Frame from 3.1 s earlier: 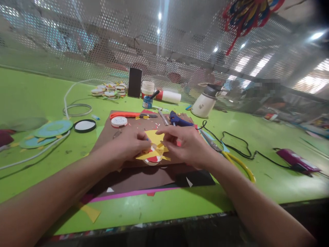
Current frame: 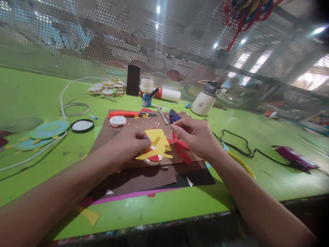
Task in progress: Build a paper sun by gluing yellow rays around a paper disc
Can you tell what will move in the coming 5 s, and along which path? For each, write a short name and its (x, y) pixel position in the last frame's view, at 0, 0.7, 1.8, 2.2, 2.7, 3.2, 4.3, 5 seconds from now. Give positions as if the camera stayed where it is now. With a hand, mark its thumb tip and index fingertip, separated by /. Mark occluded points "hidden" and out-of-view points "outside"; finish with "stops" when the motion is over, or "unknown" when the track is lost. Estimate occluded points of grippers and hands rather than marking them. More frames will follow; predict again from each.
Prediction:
white and red paper disc with yellow pieces: (153, 155) (154, 150) (157, 155) (157, 155) (158, 158) (157, 160) (157, 161) (158, 163)
left hand: (153, 144)/(149, 149) (148, 139)/(146, 144) (151, 140)/(150, 147) (153, 141)/(151, 147) (155, 147)/(154, 151) (154, 150)/(153, 153) (153, 151)/(153, 155) (152, 153)/(153, 155)
right hand: (173, 127)/(171, 132) (170, 132)/(173, 143) (175, 125)/(173, 124) (172, 131)/(169, 131) (164, 140)/(162, 139) (161, 144)/(163, 147) (162, 146)/(163, 150) (162, 149)/(164, 151)

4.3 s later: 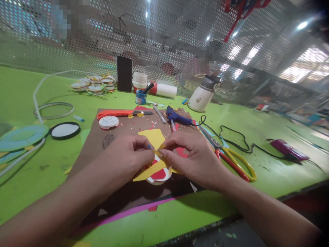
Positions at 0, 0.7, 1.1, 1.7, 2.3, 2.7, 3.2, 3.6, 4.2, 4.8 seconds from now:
white and red paper disc with yellow pieces: (158, 170) (158, 171) (159, 171) (159, 172) (152, 165) (148, 164) (147, 166) (149, 165) (149, 167) (147, 163)
left hand: (152, 158)/(152, 162) (151, 160)/(152, 163) (154, 160)/(153, 164) (155, 161)/(153, 163) (155, 155)/(150, 158) (153, 153)/(151, 156) (156, 155)/(154, 159) (156, 154)/(155, 154) (164, 154)/(159, 141) (154, 168)/(151, 155)
right hand: (163, 151)/(163, 156) (162, 154)/(165, 156) (162, 154)/(163, 156) (165, 157)/(159, 157) (169, 141)/(166, 139) (164, 139)/(162, 145) (155, 154)/(153, 142) (155, 148)/(154, 139) (158, 149)/(150, 134) (173, 141)/(165, 141)

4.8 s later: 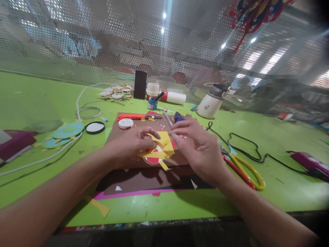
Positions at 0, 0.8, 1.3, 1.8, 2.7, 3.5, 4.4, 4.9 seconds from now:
white and red paper disc with yellow pieces: (154, 155) (152, 148) (156, 161) (158, 151) (160, 142) (151, 138) (149, 137) (151, 139)
blue hot glue gun: (180, 118) (180, 118) (180, 118) (180, 118) (180, 118) (186, 120) (187, 112) (190, 114)
left hand: (160, 159)/(157, 149) (158, 140)/(158, 134) (162, 152)/(167, 140) (161, 138)/(163, 140) (158, 145)/(154, 141) (148, 137)/(145, 137) (149, 137)/(144, 134) (148, 139)/(146, 136)
right hand: (175, 137)/(169, 137) (170, 139)/(160, 135) (162, 149)/(160, 149) (165, 140)/(165, 142) (170, 132)/(169, 134) (186, 116)/(186, 117) (186, 116)/(187, 113) (191, 123)/(188, 136)

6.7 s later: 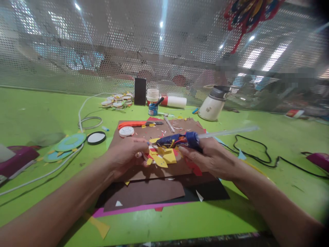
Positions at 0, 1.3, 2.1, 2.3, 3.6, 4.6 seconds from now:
white and red paper disc with yellow pieces: (155, 154) (155, 154) (155, 155) (155, 155) (146, 141) (158, 150)
blue hot glue gun: (180, 141) (180, 140) (182, 139) (182, 140) (178, 139) (165, 142)
left hand: (151, 155)/(153, 149) (152, 155)/(154, 147) (152, 156)/(154, 147) (152, 156)/(154, 146) (144, 141)/(141, 137) (155, 150)/(157, 142)
right hand: (180, 149)/(193, 160) (180, 149)/(194, 159) (182, 147)/(191, 157) (181, 149)/(192, 158) (183, 147)/(176, 138) (172, 148)/(170, 150)

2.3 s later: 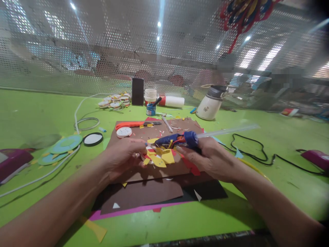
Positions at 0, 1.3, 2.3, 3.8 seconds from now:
white and red paper disc with yellow pieces: (153, 155) (143, 141) (155, 151) (156, 159)
blue hot glue gun: (179, 140) (175, 139) (164, 144) (164, 144)
left hand: (149, 156)/(151, 147) (141, 142)/(138, 138) (153, 150)/(155, 142) (157, 157)/(160, 149)
right hand: (179, 149)/(189, 158) (181, 147)/(174, 138) (170, 148)/(167, 150) (160, 155)/(158, 156)

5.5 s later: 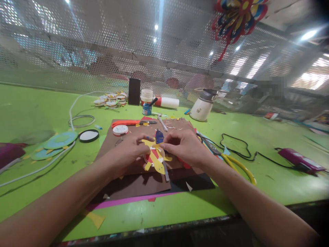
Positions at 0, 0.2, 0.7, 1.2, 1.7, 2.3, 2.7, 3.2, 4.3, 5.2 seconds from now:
white and red paper disc with yellow pieces: (155, 158) (155, 158) (154, 166) (154, 167) (154, 167) stops
small yellow paper strip: (160, 148) (161, 143) (158, 153) (157, 155) (156, 155) hidden hidden hidden (156, 154) (157, 154)
left hand: (156, 151)/(156, 142) (154, 154)/(156, 147) (154, 160)/(156, 158) (152, 161)/(157, 157) (152, 161)/(157, 158) (153, 160)/(157, 157) (153, 160)/(156, 157) (154, 161)/(158, 157) (153, 160)/(157, 153) (154, 159)/(157, 152)
right hand: (163, 146)/(164, 149) (165, 144)/(167, 146) (165, 153)/(165, 157) (164, 154)/(163, 157) (164, 154)/(166, 158) (163, 154)/(166, 159) (163, 154)/(165, 159) (164, 155)/(165, 160) (161, 152)/(164, 157) (161, 151)/(161, 155)

